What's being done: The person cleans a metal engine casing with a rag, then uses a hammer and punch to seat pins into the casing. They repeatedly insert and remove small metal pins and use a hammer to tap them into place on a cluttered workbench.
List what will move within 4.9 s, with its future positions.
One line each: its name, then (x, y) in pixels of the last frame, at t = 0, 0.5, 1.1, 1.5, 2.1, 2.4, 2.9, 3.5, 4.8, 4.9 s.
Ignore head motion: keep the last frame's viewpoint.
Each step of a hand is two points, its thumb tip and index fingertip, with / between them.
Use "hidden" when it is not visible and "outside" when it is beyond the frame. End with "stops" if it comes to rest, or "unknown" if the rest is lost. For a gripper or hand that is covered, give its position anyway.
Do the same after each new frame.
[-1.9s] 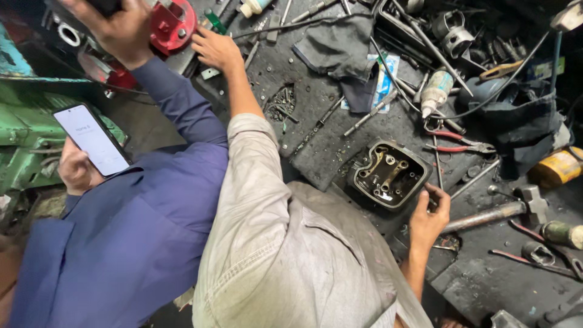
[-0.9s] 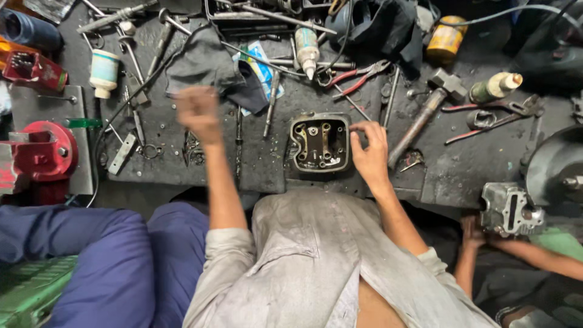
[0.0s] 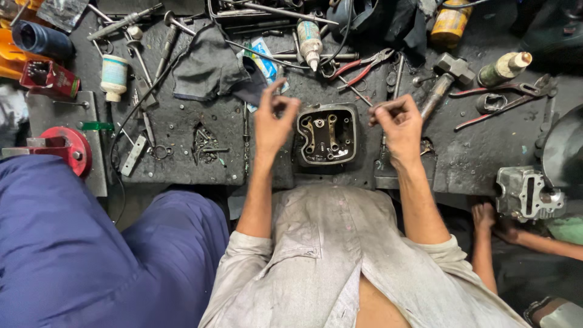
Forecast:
small hollow metal pin: (386, 107) (347, 122) (348, 123) (385, 118) (371, 119) (359, 124) (320, 123) stops
left hand: (294, 100)/(283, 78) (351, 136)/(350, 108) (351, 134)/(352, 110) (333, 128)/(332, 105) (315, 123)/(309, 109) (317, 120)/(312, 111) (300, 115)/(293, 105) (307, 123)/(301, 110) (317, 127)/(311, 105) (317, 126)/(311, 104)
right hand: (376, 107)/(383, 103) (359, 127)/(362, 105) (357, 130)/(360, 108) (372, 120)/(378, 106) (374, 114)/(375, 102) (364, 122)/(360, 117) (335, 136)/(331, 123) (322, 129)/(322, 118) (324, 130)/(325, 122) (324, 130)/(325, 122)

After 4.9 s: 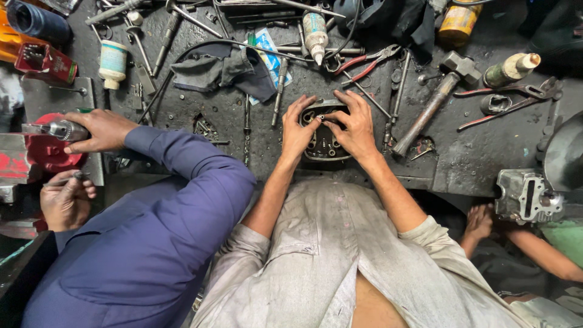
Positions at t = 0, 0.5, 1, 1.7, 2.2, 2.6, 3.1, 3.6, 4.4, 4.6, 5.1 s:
right hand: (327, 125)/(328, 117) (327, 125)/(328, 116) (328, 125)/(328, 116) (328, 125)/(328, 116) (327, 125)/(328, 115) (327, 125)/(328, 116) (327, 125)/(328, 116) (328, 125)/(328, 116) (327, 119)/(337, 91) (326, 120)/(336, 91) (325, 122)/(333, 94)

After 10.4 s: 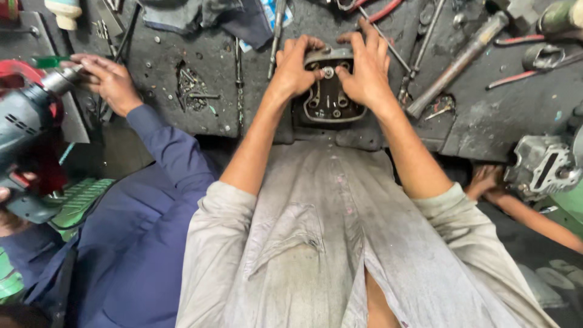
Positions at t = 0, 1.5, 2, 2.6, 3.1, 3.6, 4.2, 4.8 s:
metal engine casing: (332, 88) (333, 90) (323, 96) (328, 99) stops
knurled steel punch: (276, 38) (276, 38) (276, 38) (276, 38) (305, 20) (286, 18) (273, 67) (307, 61)
left hand: (324, 76)/(318, 46) (313, 88)/(291, 67) (300, 87)/(284, 73) (280, 17)/(267, 17) (308, 31)/(295, 12) (292, 26)/(284, 13) (278, 36)/outside (339, 54)/(313, 76)
right hand: (339, 71)/(342, 39) (357, 51)/(355, 46) (350, 58)/(347, 54) (409, 67)/(411, 59) (433, 69)/(436, 63) (432, 73)/(434, 68) (448, 54)/(484, 39) (454, 46)/(496, 31)

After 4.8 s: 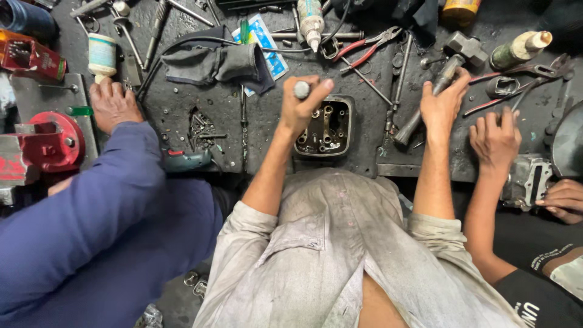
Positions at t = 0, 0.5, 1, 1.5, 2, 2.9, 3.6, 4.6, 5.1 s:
small sledge hammer: (442, 82) (444, 80) (449, 90) (417, 139) (369, 117) (387, 96) (367, 123) (444, 115) (441, 115)
knurled steel punch: (302, 92) (311, 90) (313, 96) (314, 98) (314, 97) (318, 95) hidden (260, 40) (273, 63)
thin engine valve: (433, 61) (433, 61) (433, 61) (433, 61) (433, 61) (433, 61) (433, 61) (433, 61) (441, 42)
left hand: (328, 84)/(308, 104) (332, 83)/(314, 102) (339, 99)/(321, 109) (337, 100)/(319, 109) (337, 100)/(336, 92) (341, 95)/(325, 107) (342, 97)/(337, 99) (241, 53)/(247, 35) (275, 102)/(270, 93)
right hand: (428, 84)/(459, 69) (429, 80)/(462, 74) (447, 78)/(466, 70) (414, 117)/(405, 104) (342, 102)/(335, 75) (381, 94)/(379, 55) (344, 100)/(336, 89) (448, 102)/(460, 97) (453, 47)/(456, 47)

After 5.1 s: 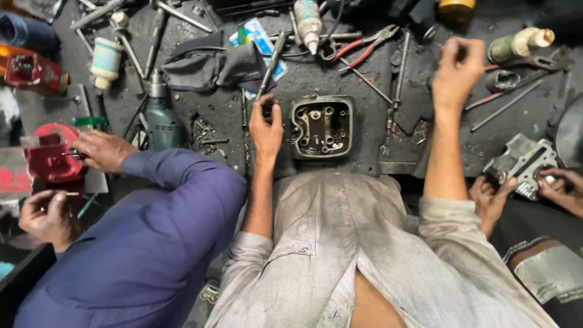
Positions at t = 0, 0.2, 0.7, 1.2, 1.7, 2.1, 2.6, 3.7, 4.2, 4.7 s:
thin engine valve: (439, 38) (441, 38) (346, 90) (316, 101) (313, 112) (313, 114) (376, 46) (400, 73) (471, 25) (429, 44)
dark blue-grey denim rag: (387, 12) (387, 12) (387, 12) (387, 12) (387, 12) (387, 12) (387, 12) outside (388, 8) (384, 2)
left hand: (275, 105)/(270, 96) (272, 125)/(272, 115) (279, 151)/(278, 141) (281, 151)/(280, 144) (279, 149)/(279, 143) (279, 149)/(281, 145) (280, 147)/(281, 143) (391, 30)/(404, 22) (377, 38)/(351, 32) (384, 17)/(366, 16)
right hand: (452, 42)/(455, 42) (430, 57)/(441, 53) (334, 99)/(341, 78) (322, 105)/(326, 95) (323, 124)/(314, 110) (311, 121)/(314, 111) (373, 45)/(371, 37) (397, 74)/(399, 59) (459, 36)/(451, 34) (428, 56)/(421, 55)

